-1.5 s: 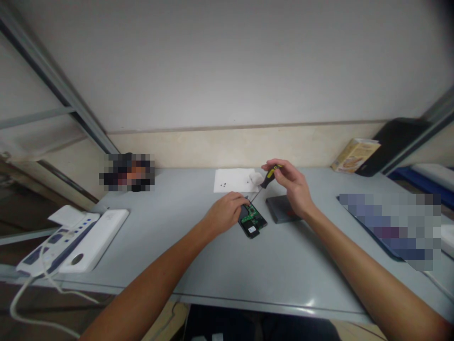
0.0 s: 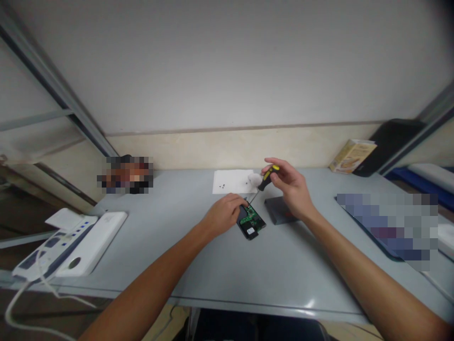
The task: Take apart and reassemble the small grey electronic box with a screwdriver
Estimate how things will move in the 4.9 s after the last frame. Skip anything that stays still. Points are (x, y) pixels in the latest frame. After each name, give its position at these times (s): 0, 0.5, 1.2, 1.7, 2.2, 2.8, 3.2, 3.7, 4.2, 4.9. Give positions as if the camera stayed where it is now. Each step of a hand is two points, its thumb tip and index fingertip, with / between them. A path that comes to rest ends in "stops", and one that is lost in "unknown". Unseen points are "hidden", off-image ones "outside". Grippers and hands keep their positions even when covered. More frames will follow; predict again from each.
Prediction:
right hand: (269, 173)/(264, 164) (271, 173)/(263, 168) (266, 177)/(262, 167) (265, 178)/(261, 168) (261, 180)/(262, 167) (261, 180)/(262, 168) (261, 180)/(263, 169) (264, 178)/(268, 167) (263, 179)/(266, 168) (267, 175)/(272, 165)

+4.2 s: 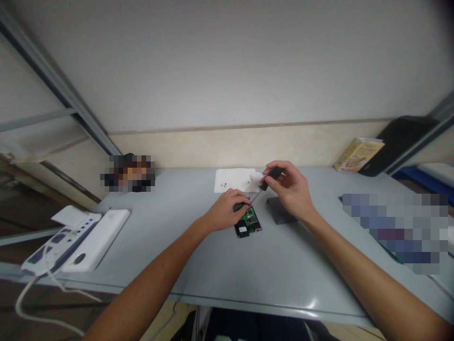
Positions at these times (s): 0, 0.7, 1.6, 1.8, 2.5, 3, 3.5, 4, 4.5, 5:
black and yellow screwdriver: (265, 185) (269, 182) (272, 179) (278, 179) (266, 202) (258, 217) (265, 207) (278, 202) (274, 216) (276, 214)
green circuit board: (249, 220) (248, 221) (246, 220) (246, 220) (250, 221) (251, 218) (255, 212) (263, 213) (265, 227) (266, 221)
dark grey base plate: (245, 216) (244, 217) (241, 215) (241, 215) (244, 218) (243, 217) (244, 216) (234, 213) (225, 211) (225, 211)
left hand: (248, 207)/(253, 207) (247, 200)/(248, 201) (243, 182)/(242, 183) (243, 182)/(242, 183) (236, 206)/(243, 199) (233, 206)/(239, 197) (231, 207)/(234, 203) (222, 206)/(225, 201) (213, 197)/(213, 200) (216, 192)/(217, 196)
right hand: (265, 178)/(268, 168) (269, 175)/(274, 165) (272, 172)/(277, 164) (278, 170)/(282, 162) (247, 213)/(244, 207) (252, 235)/(249, 215) (260, 220)/(250, 206) (272, 222)/(258, 206) (281, 237)/(257, 217) (282, 233)/(259, 214)

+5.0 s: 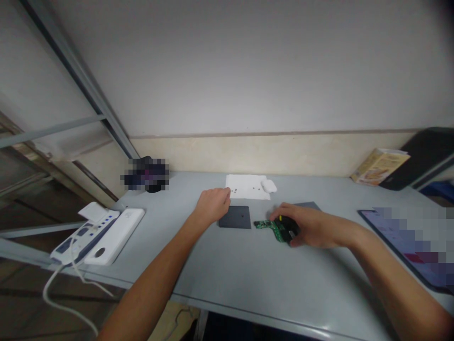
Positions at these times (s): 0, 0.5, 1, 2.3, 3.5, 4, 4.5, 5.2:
black and yellow screwdriver: (289, 224) (288, 224) (287, 224) (289, 202) (308, 190) (307, 193) (293, 206) (287, 214)
green circuit board: (278, 230) (279, 233) (278, 236) stops
grey box cover: (307, 207) (307, 207) (307, 207) (296, 211) (301, 212) stops
left hand: (227, 197)/(227, 201) (254, 238)/(257, 215) (252, 233)/(255, 214) (265, 234)/(263, 225) (241, 204)/(241, 206) (249, 220)/(250, 210) (251, 226)/(253, 218) (254, 225)/(257, 221)
right hand: (296, 244)/(270, 222) (294, 246)/(270, 222) (289, 242)/(268, 219) (282, 212)/(271, 199) (293, 178)/(285, 177) (289, 185)/(287, 187) (274, 213)/(274, 213) (277, 227)/(268, 216)

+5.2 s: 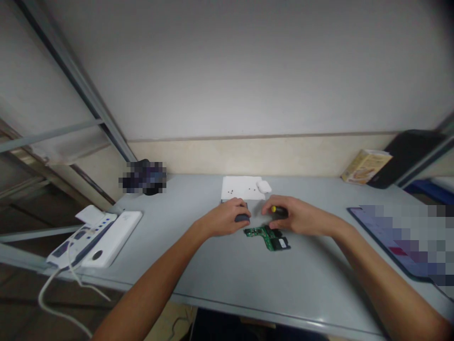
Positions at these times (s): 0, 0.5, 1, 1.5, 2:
black and yellow screwdriver: (281, 212) (278, 218) (276, 225) (278, 223) (278, 228)
right hand: (271, 226)/(264, 215) (273, 238)/(263, 222) (274, 244)/(260, 226) (278, 245)/(261, 225) (280, 254)/(260, 228)

